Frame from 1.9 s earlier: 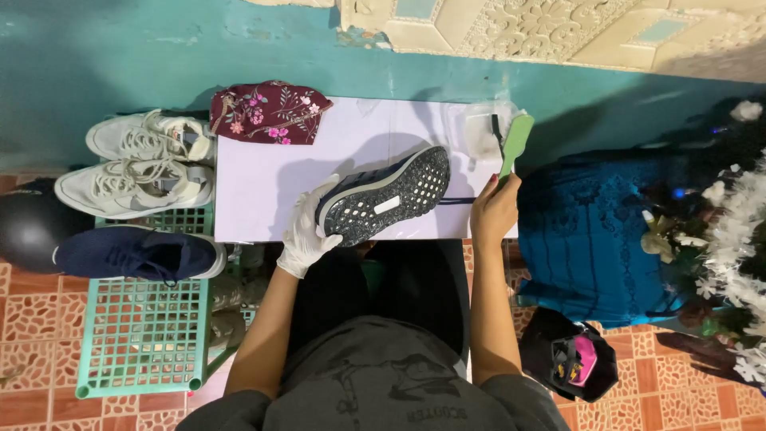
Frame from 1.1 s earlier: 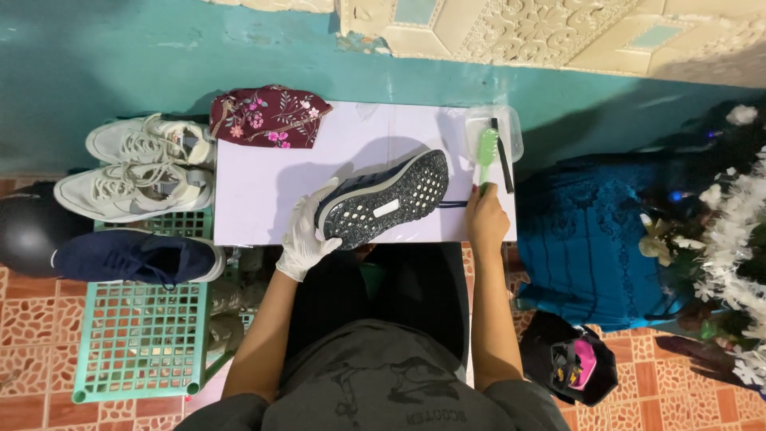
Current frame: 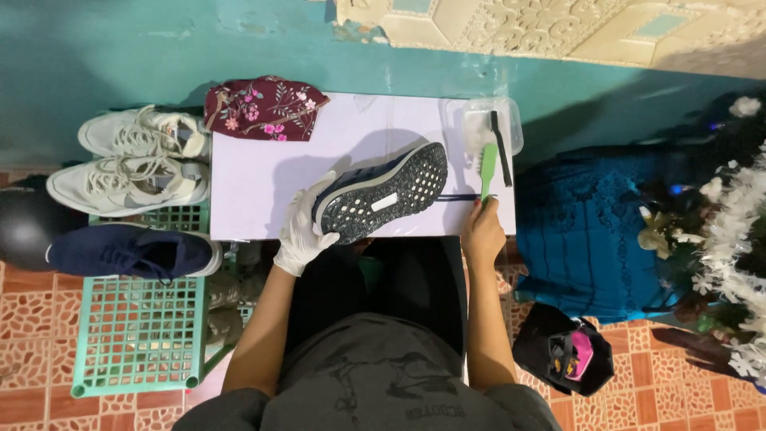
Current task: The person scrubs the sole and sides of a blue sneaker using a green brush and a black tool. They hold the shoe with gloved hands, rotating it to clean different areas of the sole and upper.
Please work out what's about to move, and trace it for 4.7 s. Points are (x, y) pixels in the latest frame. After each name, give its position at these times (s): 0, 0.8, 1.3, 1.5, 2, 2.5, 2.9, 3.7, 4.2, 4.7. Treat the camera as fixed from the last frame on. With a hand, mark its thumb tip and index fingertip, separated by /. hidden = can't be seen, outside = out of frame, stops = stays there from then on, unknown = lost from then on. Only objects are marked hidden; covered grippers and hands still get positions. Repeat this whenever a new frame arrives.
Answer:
green scrub brush: (487, 175) (451, 189) (447, 186) (415, 201) (425, 183) (441, 159) (441, 198) (414, 204) (375, 205) (384, 198)
right hand: (478, 204)/(485, 203) (442, 221)/(448, 191) (441, 220)/(446, 190) (420, 233)/(415, 207) (429, 217)/(425, 191) (444, 194)/(442, 165) (428, 235)/(440, 206) (418, 229)/(429, 200) (375, 236)/(377, 210) (394, 224)/(385, 201)

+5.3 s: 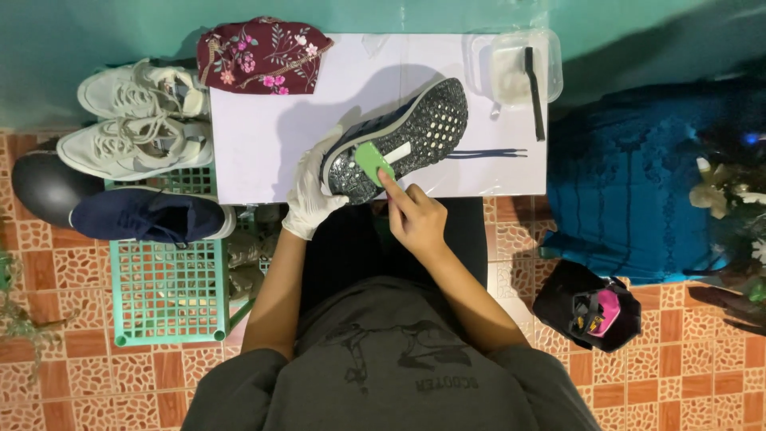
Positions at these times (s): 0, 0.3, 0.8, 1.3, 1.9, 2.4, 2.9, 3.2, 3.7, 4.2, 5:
green scrub brush: (378, 170) (357, 196) (393, 190) (420, 151) (416, 150) (406, 185) (474, 150) (436, 174) (477, 116) (442, 149) (388, 176)
right hand: (398, 195)/(380, 174) (374, 220)/(357, 203) (403, 211)/(389, 192) (431, 180)/(418, 154) (423, 181)/(414, 155) (405, 218)/(402, 190) (465, 182)/(470, 148) (430, 212)/(434, 174) (473, 144)/(473, 115) (443, 186)/(443, 152) (391, 210)/(387, 179)

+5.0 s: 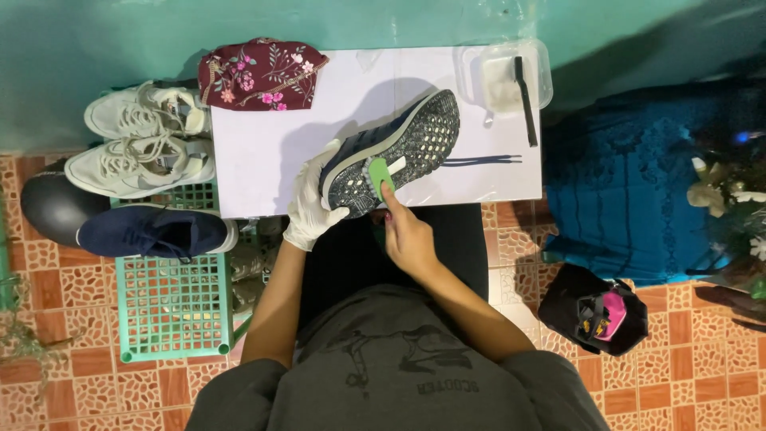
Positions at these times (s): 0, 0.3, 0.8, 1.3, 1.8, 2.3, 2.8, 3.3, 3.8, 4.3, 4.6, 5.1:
green scrub brush: (384, 186) (451, 146) (367, 208) (388, 200) (421, 186) (403, 195) (399, 204) (407, 208) (379, 216) (384, 207) (415, 186) (428, 180)
right hand: (388, 219)/(383, 188) (449, 182)/(451, 151) (382, 233)/(367, 215) (402, 228)/(386, 210) (435, 216)/(418, 193) (417, 221)/(402, 207) (416, 227)/(400, 214) (427, 234)/(411, 221) (399, 236)/(384, 220) (405, 228)/(390, 211) (429, 210)/(421, 191) (436, 201)/(436, 177)

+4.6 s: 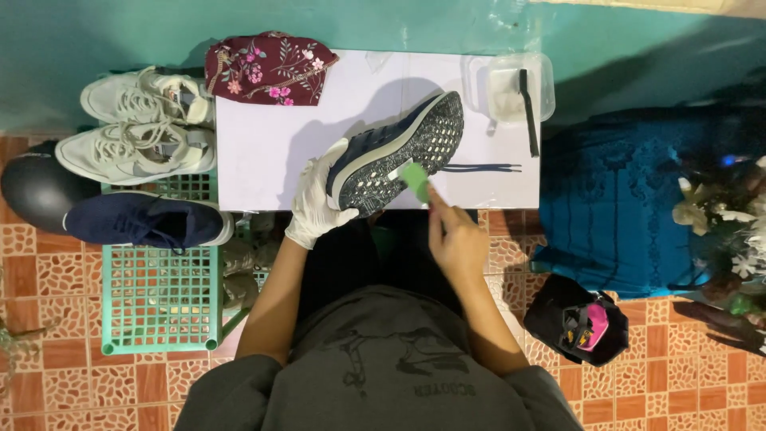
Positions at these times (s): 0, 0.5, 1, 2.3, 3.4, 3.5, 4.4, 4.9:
green scrub brush: (423, 187) (435, 181) (435, 178) (452, 152) (455, 157) stops
right hand: (435, 211)/(428, 191) (442, 202)/(443, 179) (442, 193)/(441, 173) (454, 166)/(458, 145) (457, 175)/(463, 152) (456, 172)/(462, 148) (453, 174)/(458, 149) (454, 178)/(459, 154)

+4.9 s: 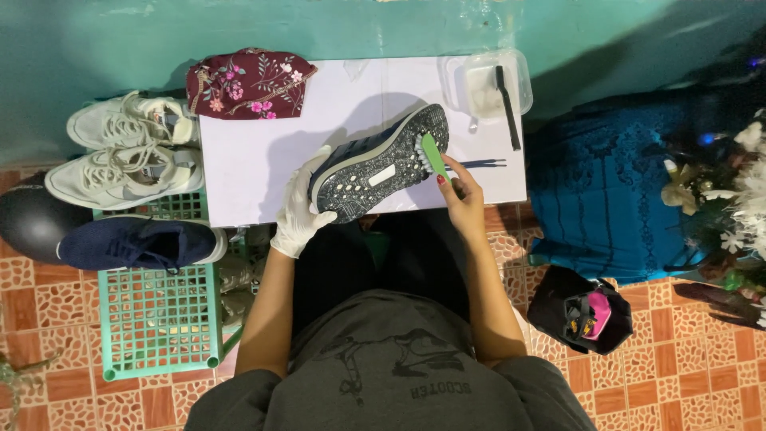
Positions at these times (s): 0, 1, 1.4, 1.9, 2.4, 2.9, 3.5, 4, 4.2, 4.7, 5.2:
green scrub brush: (436, 160) (435, 162) (435, 163) (435, 164) (436, 163) (457, 153) (410, 177) (446, 126) (413, 151) (352, 210) (439, 123)
right hand: (439, 177)/(441, 154) (435, 180)/(441, 155) (435, 179)/(441, 155) (436, 180)/(440, 155) (434, 179)/(441, 152) (456, 170)/(462, 151) (412, 192)/(419, 164) (451, 146)/(452, 123) (420, 174)/(418, 145) (370, 224)/(359, 203) (444, 142)/(445, 119)

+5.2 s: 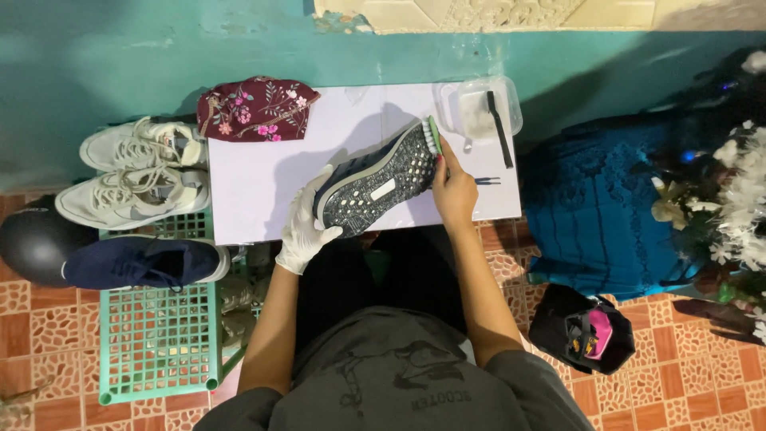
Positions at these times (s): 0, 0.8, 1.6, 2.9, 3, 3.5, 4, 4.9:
green scrub brush: (436, 142) (448, 168) (377, 228) (439, 188) (432, 199) (394, 201) (361, 226) (376, 201)
right hand: (441, 160)/(441, 139) (444, 186)/(447, 165) (387, 247)/(380, 216) (439, 203)/(448, 184) (426, 215)/(442, 193) (397, 222)/(400, 189) (372, 247)/(370, 216) (380, 225)/(382, 188)

